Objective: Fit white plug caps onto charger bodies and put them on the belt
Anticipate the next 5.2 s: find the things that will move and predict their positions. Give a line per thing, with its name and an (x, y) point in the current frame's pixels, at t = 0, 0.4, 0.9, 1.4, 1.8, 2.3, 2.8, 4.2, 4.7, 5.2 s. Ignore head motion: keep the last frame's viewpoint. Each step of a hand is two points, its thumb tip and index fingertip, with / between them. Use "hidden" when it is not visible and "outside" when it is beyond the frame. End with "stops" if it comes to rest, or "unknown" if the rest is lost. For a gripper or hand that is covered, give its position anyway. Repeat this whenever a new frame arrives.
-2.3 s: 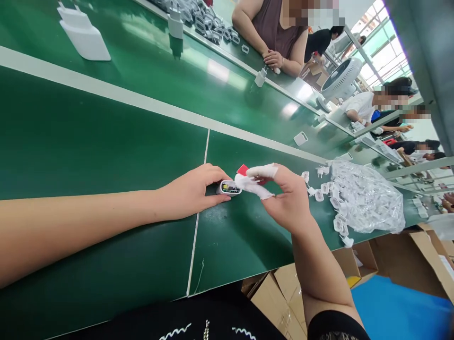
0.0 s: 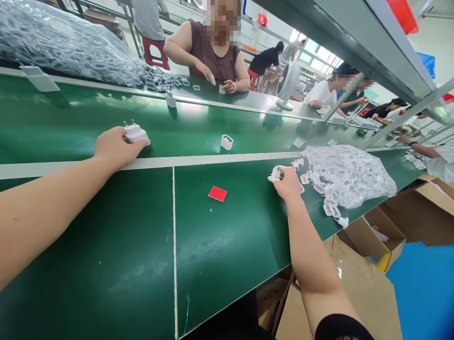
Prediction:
white charger body: (138, 137) (100, 138) (100, 138) (100, 138) (100, 138) (100, 138) (100, 138) (100, 138) hidden hidden
white plug cap: (133, 128) (88, 127) (88, 127) (88, 127) (88, 127) (88, 127) (88, 127) (88, 127) hidden hidden
white charger body: (226, 142) (226, 142) (203, 184) (194, 216) (190, 216) (190, 217) (192, 217) (201, 215) stops
white plug cap: (275, 174) (259, 183) (256, 184) (230, 193) (233, 205) (229, 208) (231, 208) (221, 205) (40, 211) (195, 198)
left hand: (159, 138)/(140, 136) (227, 148)/(206, 133) (207, 190)/(211, 174) (202, 227)/(208, 208) (199, 222)/(206, 217) (198, 222)/(204, 219) (198, 222)/(203, 220) (202, 223)/(207, 220) unknown
right hand: (271, 179)/(273, 172) (254, 185)/(257, 176) (252, 197)/(251, 178) (201, 209)/(202, 201) (203, 212)/(197, 206) (197, 211)/(185, 206) (198, 210)/(187, 209) (209, 204)/(198, 201) unknown

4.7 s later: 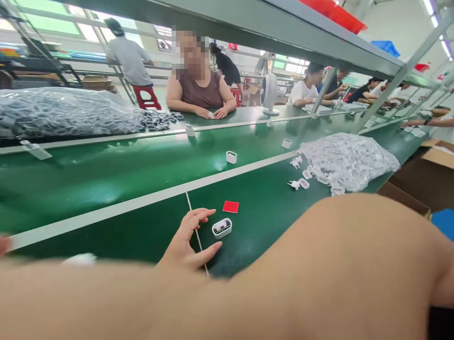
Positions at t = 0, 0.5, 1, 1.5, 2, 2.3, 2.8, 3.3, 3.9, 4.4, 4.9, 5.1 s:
white plug cap: (82, 259) (210, 216) (202, 199) (206, 201) (212, 205) (219, 211) (218, 209) (222, 212) hidden hidden hidden (248, 178)
small red card: (231, 206) (231, 206) (231, 206) (231, 200) (208, 215) (210, 222) (207, 225) (227, 193) (247, 184) (254, 177) (253, 177) (252, 174)
white charger body: (231, 157) (231, 157) (231, 157) (231, 157) (231, 157) (231, 157) (231, 157) (231, 157) (129, 180) (225, 189) (238, 192) (238, 192)
white charger body: (287, 144) (287, 144) (287, 144) (287, 144) (287, 144) (287, 144) (287, 144) (287, 144) (287, 144) (287, 144) (287, 144) (233, 156)

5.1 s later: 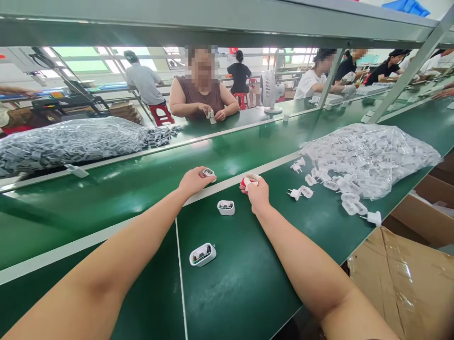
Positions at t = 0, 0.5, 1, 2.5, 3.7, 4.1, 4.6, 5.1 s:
white plug cap: (251, 184) (244, 178) (192, 188) (185, 200) (179, 200) (142, 197) (163, 206) (184, 224)
small red card: (244, 185) (239, 177) (231, 183) (237, 183) (216, 195) (257, 182) (222, 187) (208, 200)
white charger body: (208, 174) (230, 189) stops
left hand: (217, 178)/(209, 171) (236, 188)/(231, 180) (197, 185)/(205, 178) (199, 192)/(212, 191) (197, 191)/(208, 194) (174, 187)/(168, 182) (186, 183)/(193, 189) (209, 203)/(209, 209)
right hand: (245, 184)/(245, 176) (239, 175)/(239, 171) (226, 181)/(229, 176) (230, 184)/(226, 183) (217, 197)/(210, 196) (250, 180)/(250, 177) (220, 196)/(216, 189) (212, 202)/(203, 201)

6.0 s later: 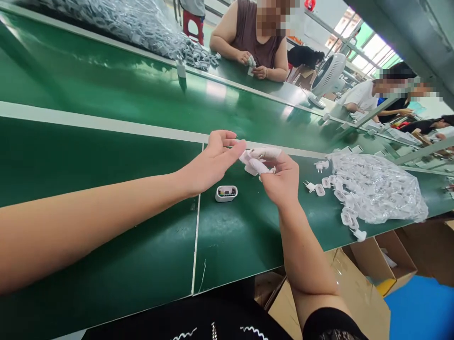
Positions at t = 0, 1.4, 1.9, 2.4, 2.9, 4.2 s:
white charger body: (226, 194) (214, 189) (215, 155) (181, 104) (166, 99) (166, 99)
white plug cap: (246, 158) (210, 183) (214, 147) (178, 94) (160, 88) (160, 88)
white charger body: (251, 169) (251, 169) (251, 169) (251, 169) (251, 169) (224, 181)
white plug cap: hidden hidden hidden hidden (311, 187) (225, 164)
left hand: (244, 148)/(236, 141) (223, 193)/(221, 190) (219, 158)/(213, 151) (192, 91)/(173, 108) (253, 178)/(249, 153) (225, 188)/(228, 182)
right hand: (251, 162)/(252, 157) (232, 183)/(222, 184) (284, 164)/(286, 158) (311, 174)/(322, 176) (310, 190)/(309, 182) (232, 169)/(240, 163)

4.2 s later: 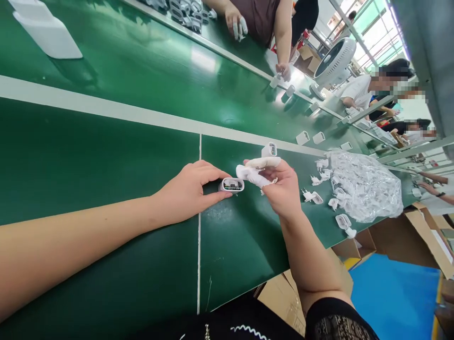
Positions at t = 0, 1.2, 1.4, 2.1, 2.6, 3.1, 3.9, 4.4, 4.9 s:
white charger body: (231, 185) (222, 190) (221, 189) (234, 193) (203, 114) outside stops
white plug cap: (243, 173) (225, 184) (224, 185) (235, 186) (199, 103) (162, 67) stops
white charger body: (303, 138) (303, 138) (303, 138) (303, 138) (303, 138) (303, 138) (241, 194) (235, 190) (233, 190)
white plug cap: hidden hidden hidden hidden hidden (317, 195) (277, 170) (252, 185) (238, 178)
left hand: (233, 193)/(233, 184) (234, 193)/(234, 186) (233, 192)/(234, 186) (237, 192)/(232, 187) (203, 120)/(191, 104) (252, 124)/(231, 88) (240, 198)/(243, 180) (241, 199)/(239, 188) (239, 197)/(237, 191)
right hand: (246, 176)/(254, 167) (241, 183)/(227, 176) (238, 183)/(225, 178) (244, 188)/(229, 177) (303, 202)/(303, 188) (314, 199)/(312, 196) (288, 167)/(268, 159) (258, 183)/(262, 181) (245, 181)/(243, 170)

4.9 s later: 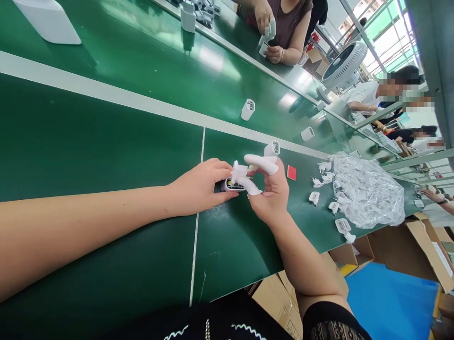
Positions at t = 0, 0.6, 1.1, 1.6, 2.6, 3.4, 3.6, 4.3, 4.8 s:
white charger body: (233, 185) (235, 185) (234, 186) (234, 186) (232, 185) (223, 170) (174, 91) (142, 67) (114, 46)
white plug cap: (239, 173) (255, 136) (249, 127) (265, 153) (236, 180) (220, 163) (164, 79) (134, 51) (105, 24)
white charger body: (248, 110) (248, 110) (248, 110) (230, 137) (221, 142) stops
left hand: (240, 193)/(238, 187) (238, 194)/(239, 189) (219, 120)/(207, 95) (226, 139)/(227, 131) (241, 192)/(238, 185) (233, 180)/(229, 164) (204, 99)/(172, 93) (224, 82)/(223, 84) unknown
right hand: (246, 177)/(245, 165) (263, 165)/(256, 146) (260, 139)/(249, 133) (272, 154)/(270, 151) (243, 183)/(235, 177) (275, 187)/(284, 166) (312, 200)/(316, 192) (312, 206)/(317, 199) (314, 204)/(317, 193)

